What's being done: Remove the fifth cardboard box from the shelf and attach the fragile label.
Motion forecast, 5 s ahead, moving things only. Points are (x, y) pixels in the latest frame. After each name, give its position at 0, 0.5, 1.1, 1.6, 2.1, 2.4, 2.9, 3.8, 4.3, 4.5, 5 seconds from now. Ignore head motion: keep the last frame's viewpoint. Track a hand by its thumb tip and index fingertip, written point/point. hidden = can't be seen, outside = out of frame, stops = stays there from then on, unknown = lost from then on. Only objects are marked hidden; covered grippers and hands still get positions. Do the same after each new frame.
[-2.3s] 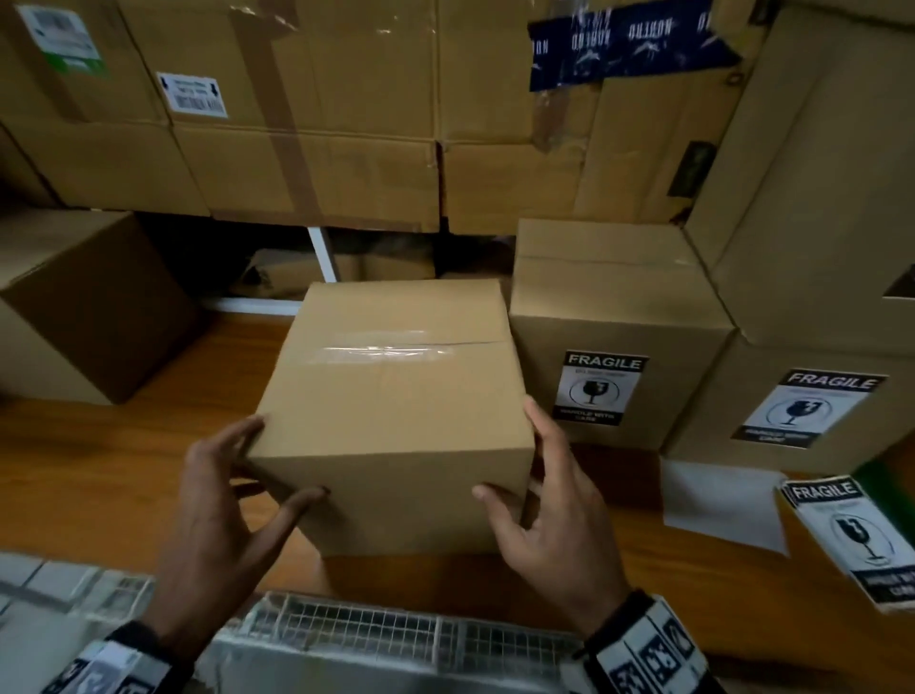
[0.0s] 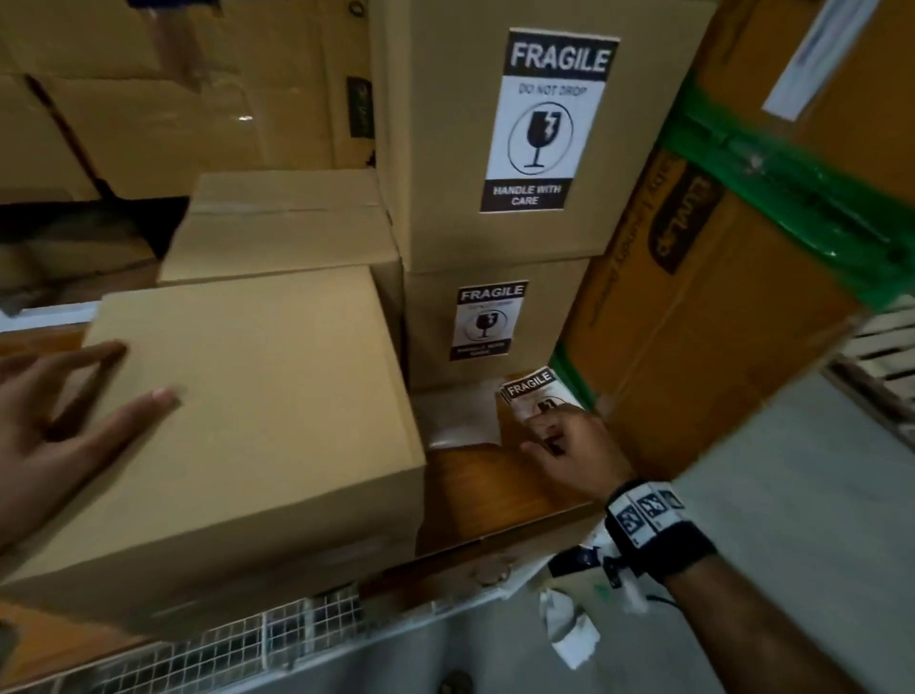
fragile label sticker: (543, 401) (547, 401) (546, 403) (554, 402) (494, 365) (239, 438) (133, 529) outside (32, 540) (48, 538) (69, 515)
right hand: (521, 446)/(525, 425) (543, 443)/(550, 423) (546, 437)/(555, 424) (535, 438)/(555, 434) (512, 435)/(510, 412) (259, 585)/(287, 466) (256, 473)/(262, 381) (123, 486)/(134, 409) (156, 484)/(147, 412) (169, 482)/(160, 412) (176, 476)/(158, 414)

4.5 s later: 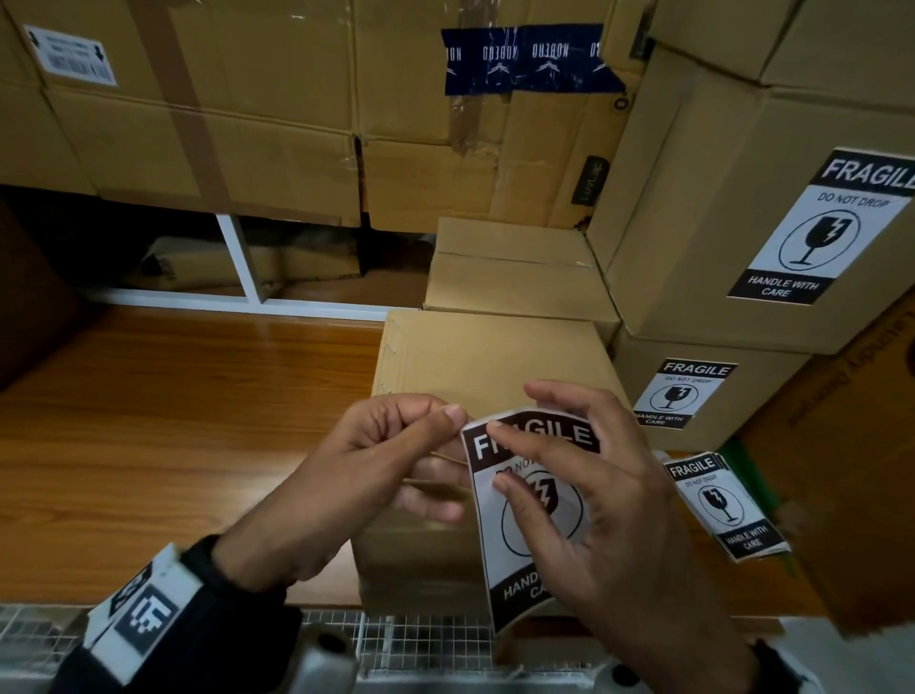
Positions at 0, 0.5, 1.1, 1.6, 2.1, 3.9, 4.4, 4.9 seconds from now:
fragile label sticker: (526, 515) (530, 502) (543, 540) (544, 542) (558, 546) hidden hidden hidden
white label backing paper: hidden hidden hidden hidden (503, 422) hidden hidden (365, 314)
left hand: (461, 415)/(488, 446) (467, 418)/(483, 446) (495, 429)/(512, 469) (509, 432)/(513, 460) (494, 390)/(516, 436) unknown
right hand: (509, 486)/(503, 425) (510, 481)/(501, 426) (514, 465)/(516, 401) (540, 475)/(543, 457) (549, 450)/(548, 447) unknown

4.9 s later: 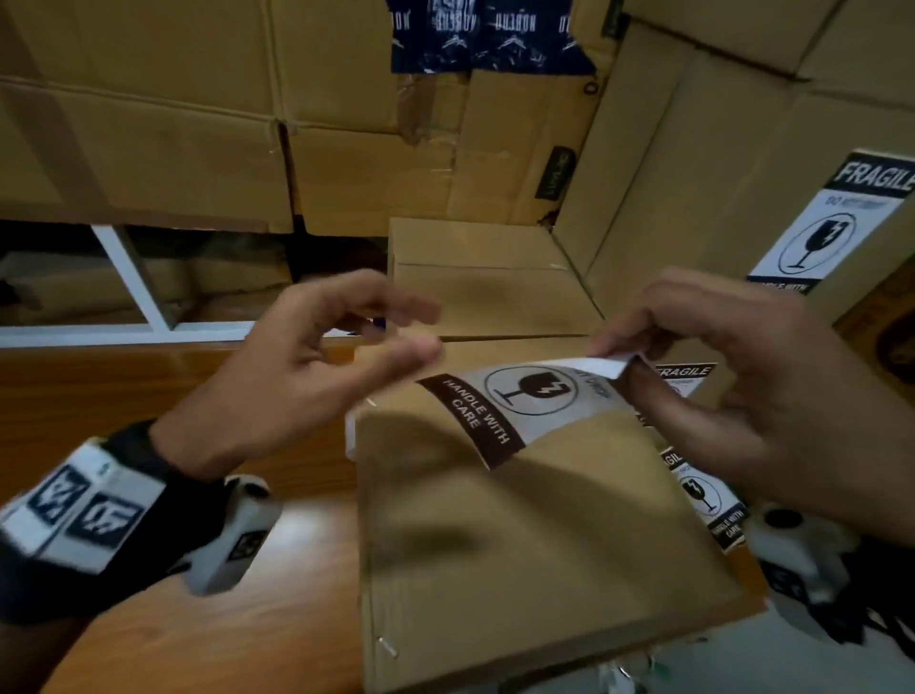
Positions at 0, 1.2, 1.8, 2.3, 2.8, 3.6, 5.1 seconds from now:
fragile label sticker: hidden (541, 433) (511, 435) (511, 447) (509, 446) (514, 450) (499, 465)

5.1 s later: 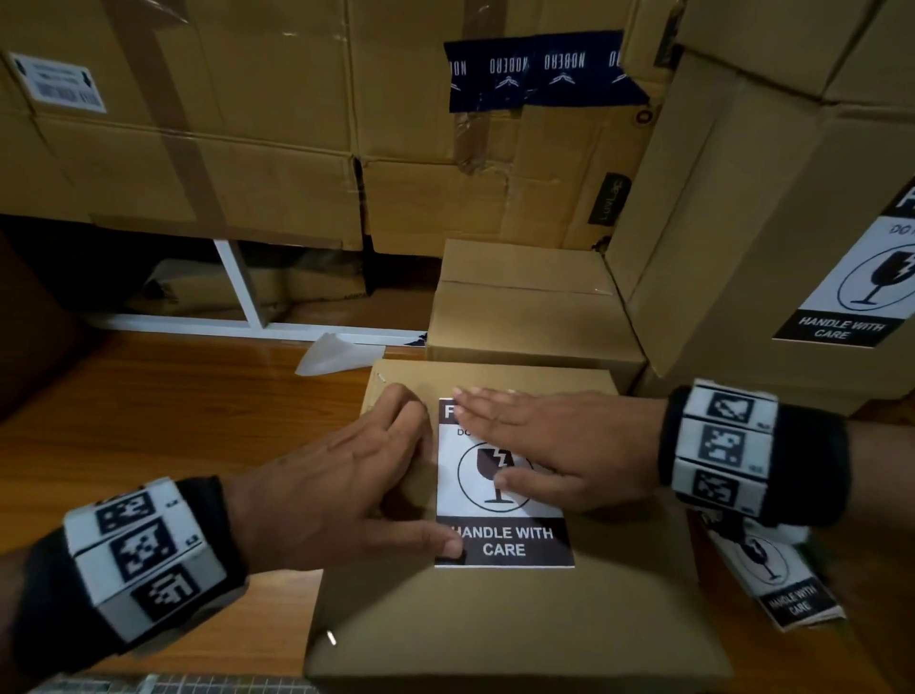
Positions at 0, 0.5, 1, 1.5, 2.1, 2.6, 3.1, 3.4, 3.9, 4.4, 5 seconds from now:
left hand: (465, 548)/(441, 452) (459, 548)/(468, 409) (453, 627)/(480, 441) outside/(505, 562) (486, 553)/(487, 444) (479, 490)/(418, 384) (486, 535)/(481, 393) (456, 528)/(453, 376) (446, 519)/(441, 373) (447, 521)/(420, 350) (451, 511)/(465, 396)
right hand: (489, 468)/(453, 397) (549, 487)/(521, 400) (563, 646)/(519, 459) outside/(548, 601) (616, 613)/(533, 404) (628, 558)/(577, 465) (529, 499)/(520, 385) (499, 495)/(486, 399) (544, 465)/(524, 388) (482, 452)/(455, 382) (554, 610)/(503, 474)

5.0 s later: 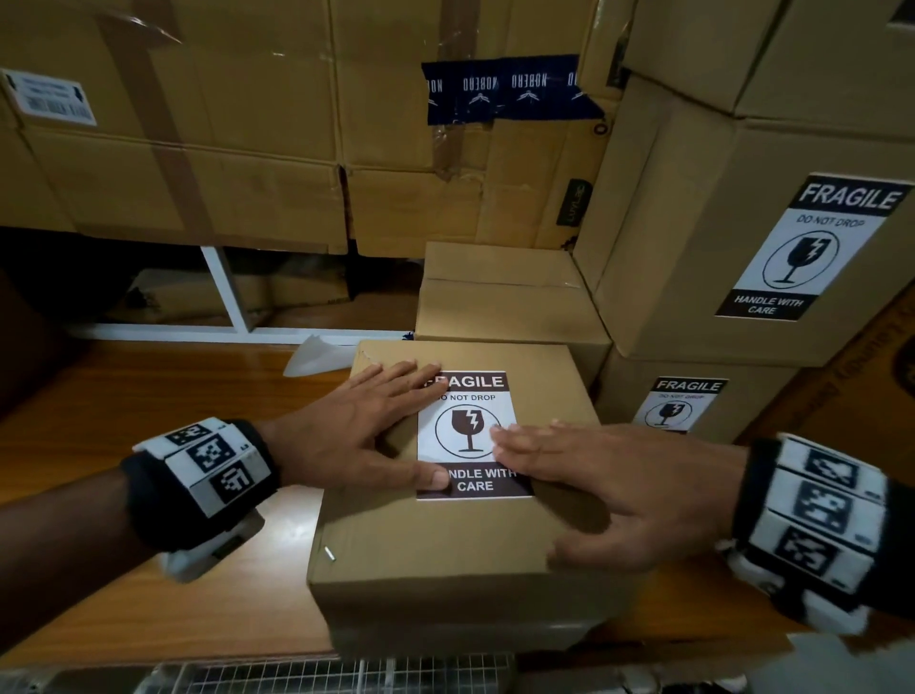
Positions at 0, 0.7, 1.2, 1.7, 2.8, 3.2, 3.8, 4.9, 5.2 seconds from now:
cardboard box: (472, 494) (472, 494) (472, 494) (472, 494) (453, 521) (474, 548) (559, 360) (507, 186) (507, 225)
fragile label sticker: (469, 431) (469, 431) (469, 431) (469, 431) (463, 550) (527, 687) (875, 593) (517, 191) (506, 234)
left hand: (448, 470)/(454, 375) (425, 593)/(461, 466) (389, 548)/(372, 490) (437, 472)/(406, 375) (396, 622)/(298, 477) outside/(164, 391) outside/(150, 88) (466, 216)/(377, 104) (450, 253)/(387, 159)
right hand: (541, 542)/(491, 437) (509, 591)/(471, 482) (510, 575)/(547, 546) (501, 451)/(491, 402) (565, 632)/(695, 381) outside/(887, 352) unknown

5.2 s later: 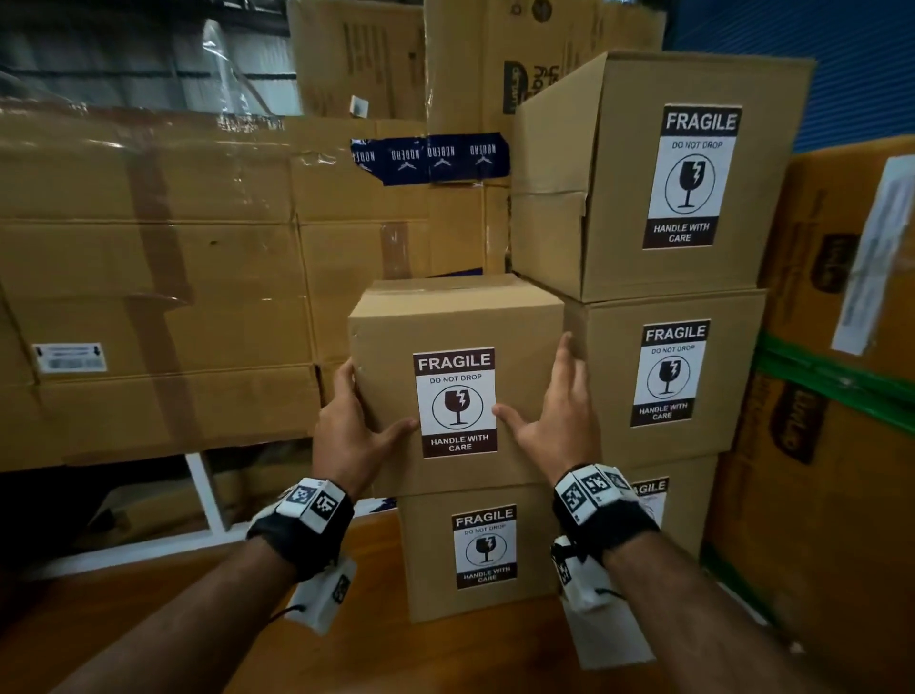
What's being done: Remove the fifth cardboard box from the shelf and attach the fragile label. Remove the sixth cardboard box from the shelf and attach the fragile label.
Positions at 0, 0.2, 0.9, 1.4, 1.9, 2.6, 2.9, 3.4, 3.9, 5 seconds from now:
cardboard box: (457, 389) (458, 387) (465, 385) (389, 507) stops
fragile label sticker: (457, 402) (458, 403) (474, 401) stops
left hand: (418, 424)/(360, 365) (423, 418)/(372, 396) (429, 428)/(387, 399) (244, 556)/(177, 495) outside outside outside outside outside outside
right hand: (496, 405)/(572, 333) (504, 421)/(563, 357) (510, 453)/(566, 377) (354, 521)/(379, 441) outside/(3, 583) outside outside outside outside/(46, 575) outside/(423, 608)

